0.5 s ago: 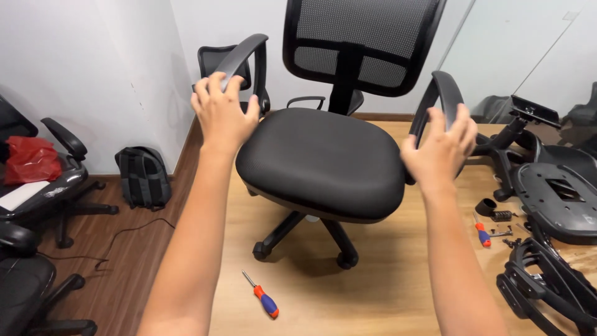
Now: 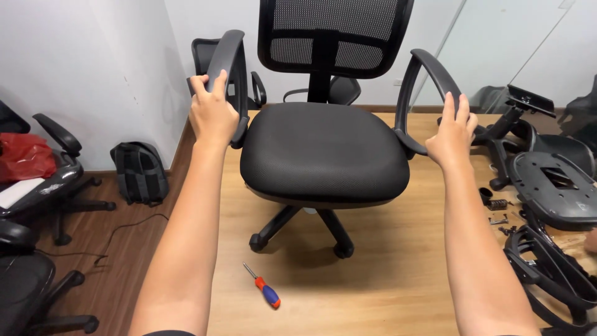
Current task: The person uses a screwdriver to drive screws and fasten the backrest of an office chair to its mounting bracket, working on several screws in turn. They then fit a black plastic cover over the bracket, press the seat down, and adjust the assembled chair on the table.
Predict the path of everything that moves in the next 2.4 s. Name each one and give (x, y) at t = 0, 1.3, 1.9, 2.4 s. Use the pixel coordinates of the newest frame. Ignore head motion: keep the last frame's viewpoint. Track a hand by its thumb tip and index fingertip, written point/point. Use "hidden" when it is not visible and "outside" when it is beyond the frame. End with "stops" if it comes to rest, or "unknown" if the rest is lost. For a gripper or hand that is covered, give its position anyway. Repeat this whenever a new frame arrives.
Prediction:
black mesh-back office chair: (324, 147) (360, 163) stops
left hand: (220, 104)/(221, 74) (354, 202)/(340, 163) (345, 204)/(330, 163) (343, 202)/(329, 161)
right hand: (441, 140)/(451, 95) (376, 208)/(385, 166) (368, 206)/(380, 164) (367, 205)/(379, 163)

